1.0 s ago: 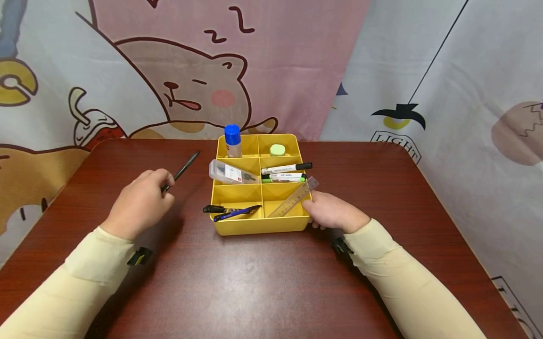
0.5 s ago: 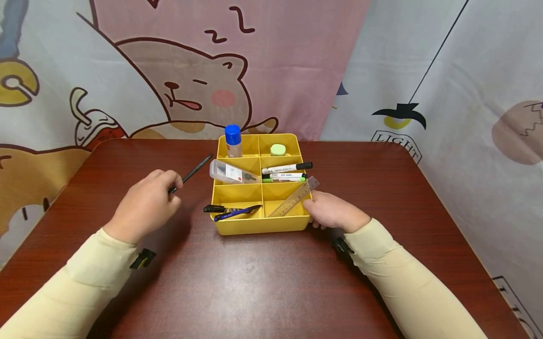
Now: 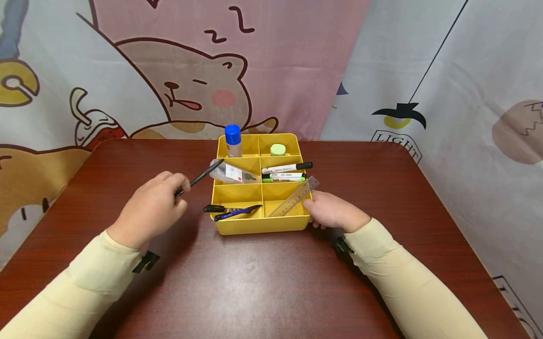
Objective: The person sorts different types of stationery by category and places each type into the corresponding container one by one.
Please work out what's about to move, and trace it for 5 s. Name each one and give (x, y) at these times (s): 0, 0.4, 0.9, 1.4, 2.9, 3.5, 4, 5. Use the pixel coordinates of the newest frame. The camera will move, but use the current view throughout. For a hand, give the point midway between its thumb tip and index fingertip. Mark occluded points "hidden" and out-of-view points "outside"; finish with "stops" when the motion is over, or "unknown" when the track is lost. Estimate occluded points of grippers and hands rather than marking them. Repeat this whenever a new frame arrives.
thin black pen: (199, 178) (202, 180) (207, 185) (214, 187) (216, 185) (221, 184) (220, 184) hidden
left hand: (185, 196) (188, 196) (191, 199) (196, 198) (201, 191) (205, 190) (205, 191) unknown

